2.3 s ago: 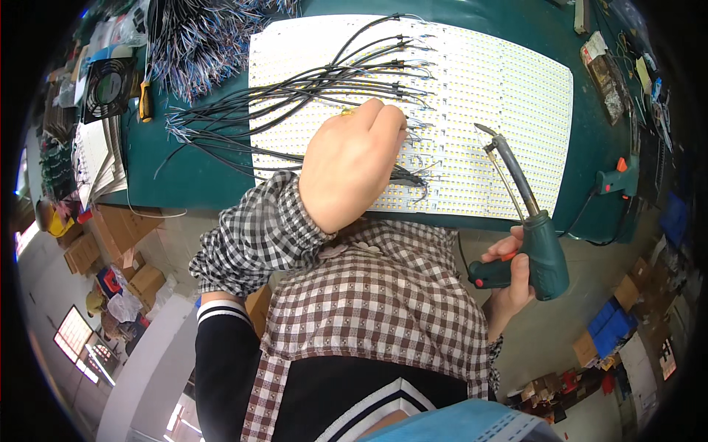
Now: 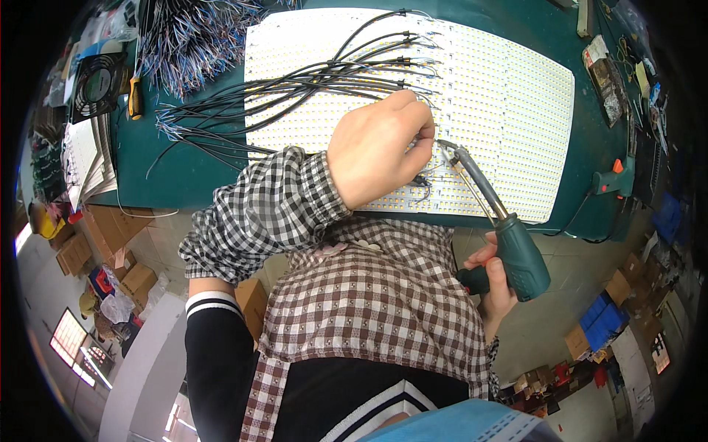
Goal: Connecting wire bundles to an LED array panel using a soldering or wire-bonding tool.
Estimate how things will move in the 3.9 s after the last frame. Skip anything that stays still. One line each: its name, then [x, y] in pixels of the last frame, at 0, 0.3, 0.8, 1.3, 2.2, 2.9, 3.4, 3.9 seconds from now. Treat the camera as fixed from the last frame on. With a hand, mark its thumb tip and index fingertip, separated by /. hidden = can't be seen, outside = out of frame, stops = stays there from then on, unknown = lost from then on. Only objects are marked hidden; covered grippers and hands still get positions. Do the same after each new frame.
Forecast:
green soldering gun: [513, 245] [514, 246] [522, 248] [530, 246] [518, 252] [513, 251] stops
left hand: [424, 142]/[422, 134] [424, 141]/[422, 133] [430, 146]/[427, 138] [412, 164]/[411, 155] [425, 149]/[422, 144] [425, 148]/[420, 143] unknown
right hand: [491, 260]/[491, 233] [489, 262]/[492, 232] [499, 262]/[500, 233] [510, 258]/[508, 229] [499, 268]/[496, 238] [489, 266]/[490, 240] [487, 262]/[488, 235] [489, 265]/[491, 234]

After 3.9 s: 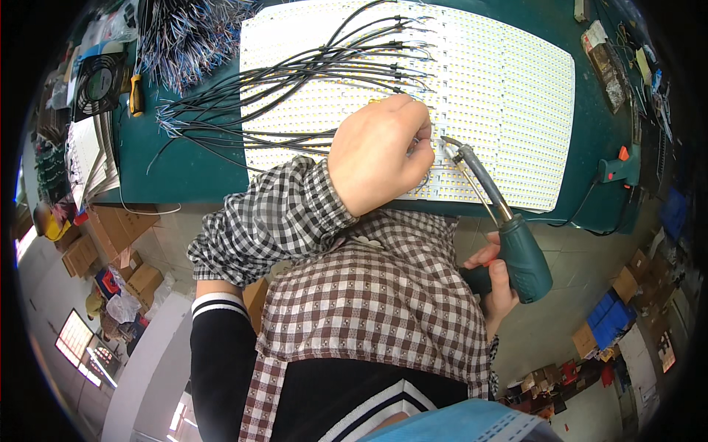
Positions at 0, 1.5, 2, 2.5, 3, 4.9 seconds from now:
green soldering gun: [517, 244] [537, 240] [538, 243] [538, 245] [532, 247] [515, 247]
left hand: [422, 141]/[418, 135] [404, 176]/[411, 165] [405, 144]/[412, 135] [415, 139]/[414, 133] stops
right hand: [492, 261]/[494, 230] [519, 254]/[517, 224] [520, 256]/[518, 225] [519, 259]/[521, 227] [512, 263]/[514, 230] [492, 263]/[492, 234]

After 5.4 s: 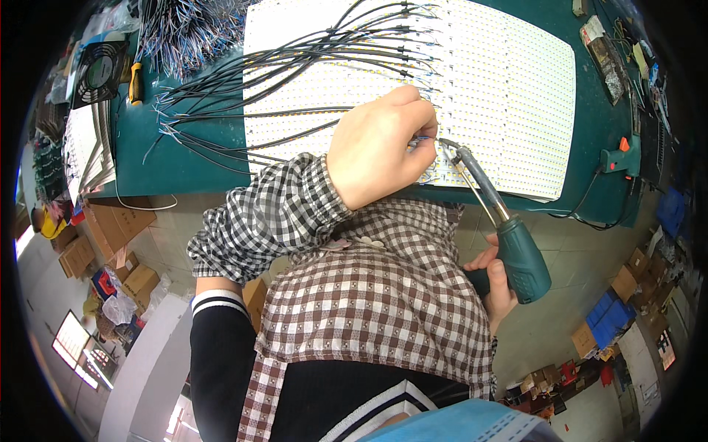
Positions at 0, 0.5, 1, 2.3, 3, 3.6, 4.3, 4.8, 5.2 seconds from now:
green soldering gun: [517, 245] [521, 247] [534, 248] [522, 255] [513, 252] [517, 254] [531, 254] [523, 258] [518, 261]
left hand: [424, 140]/[422, 133] [424, 141]/[422, 133] [422, 164]/[425, 151] [421, 149]/[422, 140] [424, 149]/[423, 141] [424, 150]/[423, 138] [418, 168]/[422, 160] [419, 156]/[419, 151] [419, 158]/[417, 154]
right hand: [494, 260]/[491, 234] [495, 262]/[496, 237] [511, 262]/[509, 235] [502, 271]/[504, 240] [489, 267]/[490, 239] [494, 268]/[495, 239] [508, 267]/[509, 237] unknown

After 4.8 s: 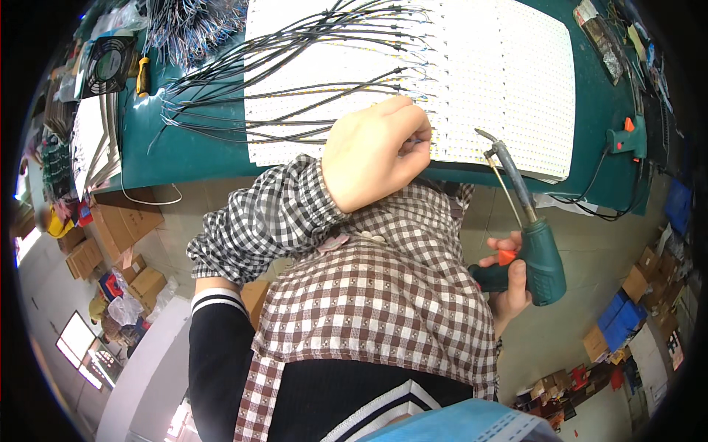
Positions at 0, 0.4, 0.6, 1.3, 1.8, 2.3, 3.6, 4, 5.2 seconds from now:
green soldering gun: [532, 251] [527, 254] [521, 255] [518, 256] [518, 257] [515, 254] [514, 254] [514, 257] [620, 142]
bunch of black wires: [302, 55] [299, 59] [296, 62] [298, 62] [300, 62] [300, 62] [298, 63] hidden [276, 78]

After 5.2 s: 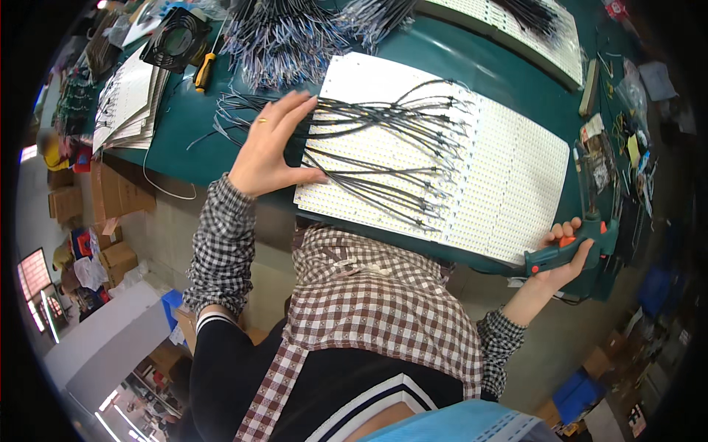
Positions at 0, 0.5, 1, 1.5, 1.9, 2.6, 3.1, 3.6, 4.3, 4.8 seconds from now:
green soldering gun: [586, 232] [588, 229] [582, 229] [575, 234] [579, 247] [585, 230] [578, 209] [575, 208] [585, 208] [585, 210]
white LED panel: [442, 161] [442, 161] [442, 161] [442, 161] [442, 161] [447, 155] [403, 141] [392, 142] [238, 167] [64, 133]
bunch of black wires: [348, 133] [349, 137] [357, 144] [357, 144] [357, 144] [352, 143] [299, 130] [275, 140] [164, 188] hidden
left hand: [320, 174]/[315, 101] [322, 160]/[318, 110] [387, 117]/[387, 110] unknown
right hand: [591, 245]/[576, 221] [591, 236]/[576, 217] [586, 238]/[570, 219] [579, 245]/[564, 223] [580, 262]/[565, 237] [588, 236]/[573, 216] [584, 221]/[565, 200] [582, 219]/[562, 198] [589, 221]/[572, 198] [586, 215]/[575, 196]

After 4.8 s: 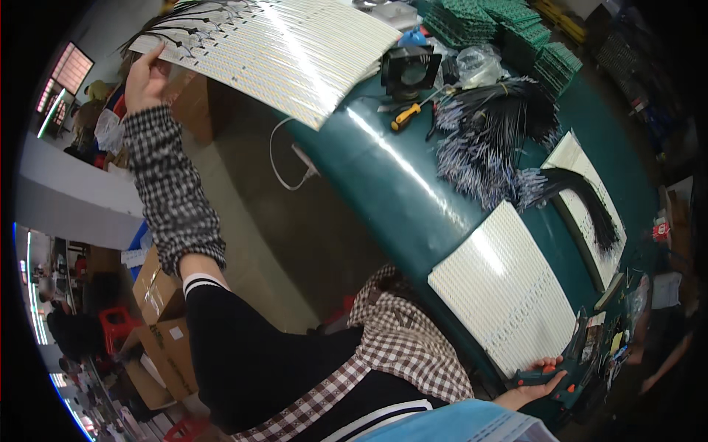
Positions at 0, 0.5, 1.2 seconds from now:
green soldering gun: [564, 368] [552, 380] [553, 393]
white LED panel: [271, 44] [279, 27] [412, 81]
bunch of black wires: [175, 22] [232, 10] [391, 55]
stack of white LED panels: [509, 293] [509, 293] [515, 326]
left hand: [158, 45]/[159, 43] [175, 34]/[175, 22] [479, 302]/[502, 253]
right hand: [564, 372]/[561, 357] [553, 372]/[548, 363] [551, 404]/[556, 385]

